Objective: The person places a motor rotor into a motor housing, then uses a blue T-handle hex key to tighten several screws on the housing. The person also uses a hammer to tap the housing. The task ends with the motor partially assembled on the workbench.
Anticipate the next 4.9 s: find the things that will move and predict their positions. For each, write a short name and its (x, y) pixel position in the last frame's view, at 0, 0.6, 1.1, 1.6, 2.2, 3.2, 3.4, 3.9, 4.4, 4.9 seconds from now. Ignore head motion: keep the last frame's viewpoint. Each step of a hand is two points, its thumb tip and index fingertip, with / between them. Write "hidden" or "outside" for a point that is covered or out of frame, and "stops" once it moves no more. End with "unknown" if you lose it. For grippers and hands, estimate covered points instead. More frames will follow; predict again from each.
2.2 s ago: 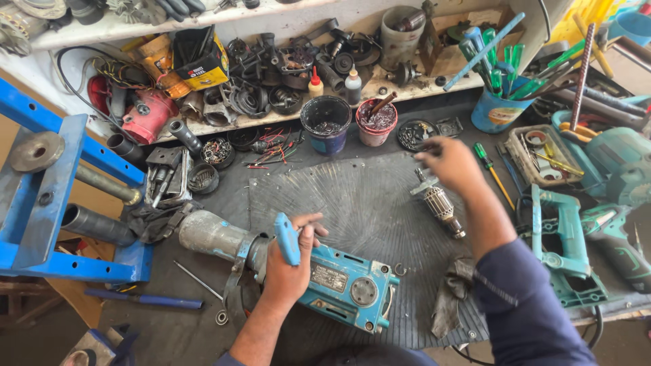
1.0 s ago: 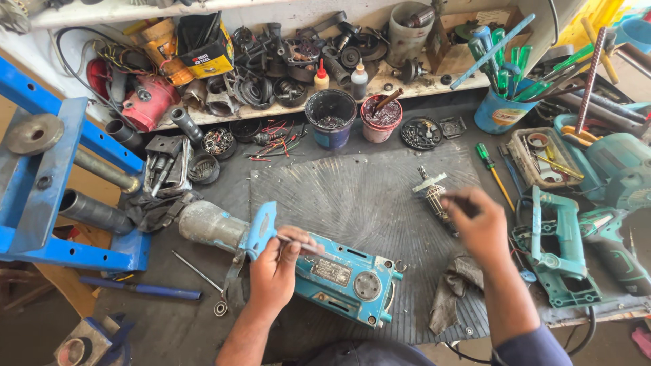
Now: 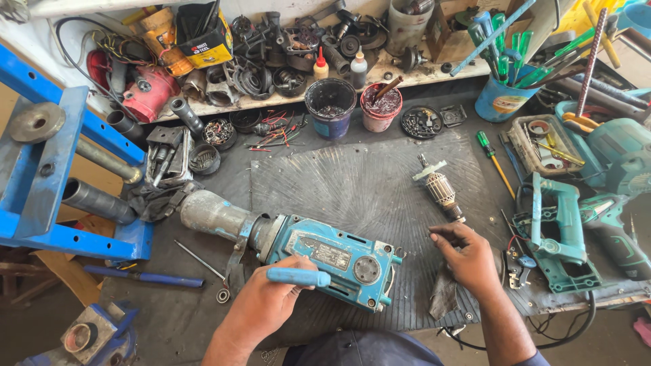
blue T-handle hex key: (298, 277) (301, 280) (297, 275) (299, 269) hidden (275, 246) (272, 256) (268, 298) (305, 274) (313, 272)
teal demolition hammer motor housing: (297, 248) (297, 248) (297, 248) (297, 248) (286, 235) (276, 242) (276, 244) (277, 245) (272, 244) (268, 246)
left hand: (307, 283)/(315, 274) (313, 282)/(312, 281) (309, 278)/(309, 274) (314, 275)/(313, 273) (310, 275)/(312, 236) (312, 286)/(326, 223) (308, 283)/(323, 228) (307, 270)/(324, 236) (310, 290)/(327, 233) (308, 301)/(321, 238)
right hand: (434, 238)/(434, 230) (451, 149)/(456, 143) (435, 126)/(437, 123) (377, 160)/(378, 155) (275, 290)/(274, 236) (275, 240)/(281, 238) (270, 248)/(276, 249) (257, 290)/(277, 294) (295, 295)/(331, 260) (311, 256)/(309, 248)

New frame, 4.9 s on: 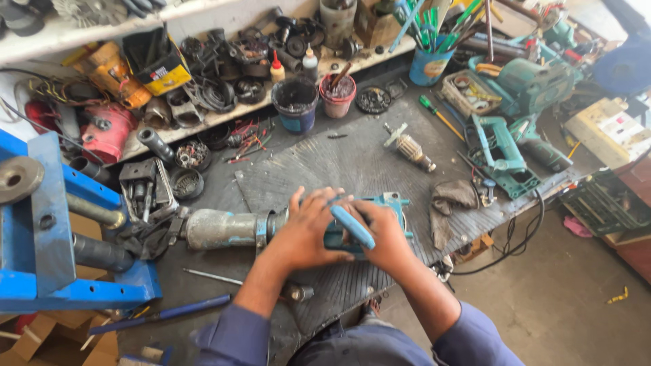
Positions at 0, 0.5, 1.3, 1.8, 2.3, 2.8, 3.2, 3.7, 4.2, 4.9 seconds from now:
blue T-handle hex key: (352, 227) (347, 217) (360, 230) (340, 219) (347, 233) (335, 239) (344, 231) (347, 239) (343, 238) (341, 241)
teal demolition hammer motor housing: (296, 228) (302, 225) (316, 211) (328, 215) (328, 215) (328, 215) (327, 212) stops
left hand: (349, 260)/(345, 200) (352, 229)/(345, 181) (365, 249)/(369, 199) (323, 208)/(337, 210) (360, 234)/(361, 222) (360, 238)/(339, 233) (359, 233)/(354, 226) (357, 237)/(357, 228) (355, 235)/(355, 227) (356, 239)/(346, 231)
right hand: (347, 213)/(341, 210) (356, 244)/(347, 209) (362, 239)/(356, 212) (428, 196)/(423, 181) (405, 194)/(404, 178) (395, 194)/(391, 181) (385, 219)/(377, 207) (384, 208)/(371, 194) (384, 210)/(371, 195) (376, 219)/(367, 202)

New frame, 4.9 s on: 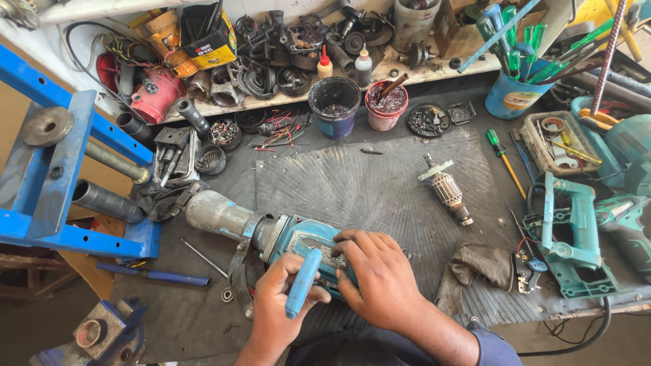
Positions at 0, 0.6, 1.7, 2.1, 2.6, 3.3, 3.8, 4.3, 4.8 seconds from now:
blue T-handle hex key: (303, 283) (293, 283) (298, 274) (304, 281) (206, 285) (211, 264) (215, 268) (255, 253) (214, 275)
teal demolition hammer motor housing: (297, 245) (298, 245) (293, 244) (293, 243) (295, 244) (295, 247) (295, 247) (295, 247) (278, 238)
left hand: (321, 286)/(314, 273) (310, 291)/(314, 272) (314, 293)/(317, 271) (320, 291)/(315, 271) (256, 271)/(249, 265) (247, 260)/(251, 255) (247, 264)/(244, 260) (254, 265)/(258, 253) (252, 268)/(261, 234)
right hand: (341, 277)/(338, 254) (333, 292)/(330, 272) (327, 293)/(314, 268) (328, 288)/(311, 257) (321, 284)/(320, 272) (367, 150)/(367, 143) (359, 161)/(365, 155) (314, 170)/(319, 162) (213, 280)/(222, 258)

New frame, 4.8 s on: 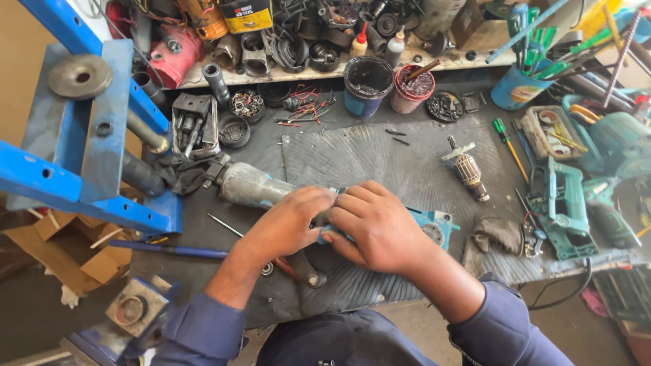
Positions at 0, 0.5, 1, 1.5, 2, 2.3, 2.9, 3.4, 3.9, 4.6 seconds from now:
blue T-handle hex key: (324, 235) (333, 224) (341, 214) (349, 205) (349, 208) (347, 203) (335, 221) (344, 207) (339, 224) (329, 216)
teal demolition hammer motor housing: (334, 208) (331, 212) (333, 212) (337, 211) (335, 212) (334, 214) (329, 218) (338, 214) (352, 219) (349, 215)
left hand: (324, 235)/(333, 201) (321, 243)/(331, 181) (312, 204)/(317, 185) (311, 198)/(323, 181) (309, 202)/(319, 185) (309, 204)/(319, 186) (326, 237)/(348, 187) (349, 206)/(363, 197) (353, 189)/(357, 197) (349, 221)/(342, 214)
right hand: (324, 240)/(332, 219) (314, 231)/(324, 223) (327, 218)/(344, 212) (369, 193)/(340, 170) (373, 214)/(350, 203) (354, 183)/(342, 211) (366, 216)/(374, 204) (387, 225)/(394, 206) (396, 228)/(398, 213) (394, 229)/(397, 213)

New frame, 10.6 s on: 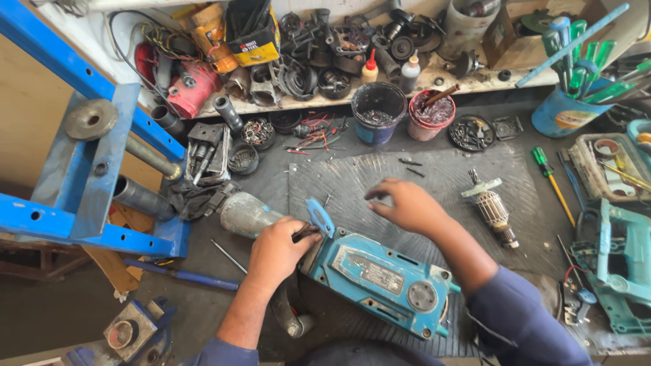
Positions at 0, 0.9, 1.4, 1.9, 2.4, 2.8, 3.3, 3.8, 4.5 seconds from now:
blue T-handle hex key: (320, 218) (312, 162) (313, 154) (321, 162) (324, 159) (324, 164) (349, 176) (357, 172) (305, 200)
small black bolt: (303, 233) (338, 189) (347, 183) (353, 187) (354, 186) (355, 188) (362, 201) (364, 202) (424, 181)
left hand: (318, 237)/(312, 230) (330, 185)/(327, 183) (337, 182)/(336, 178) (343, 190)/(342, 179) (345, 190)/(344, 179) (346, 194)/(345, 180) (355, 204)/(345, 197) (368, 214)/(364, 198) (323, 214)/(328, 206)
right hand: (368, 209)/(366, 200) (340, 195)/(339, 186) (358, 192)/(358, 183) (361, 198)/(361, 190) (366, 196)/(366, 187) (366, 198)/(361, 193) (366, 211)/(366, 200) (372, 215)/(371, 199) (417, 180)/(421, 173)

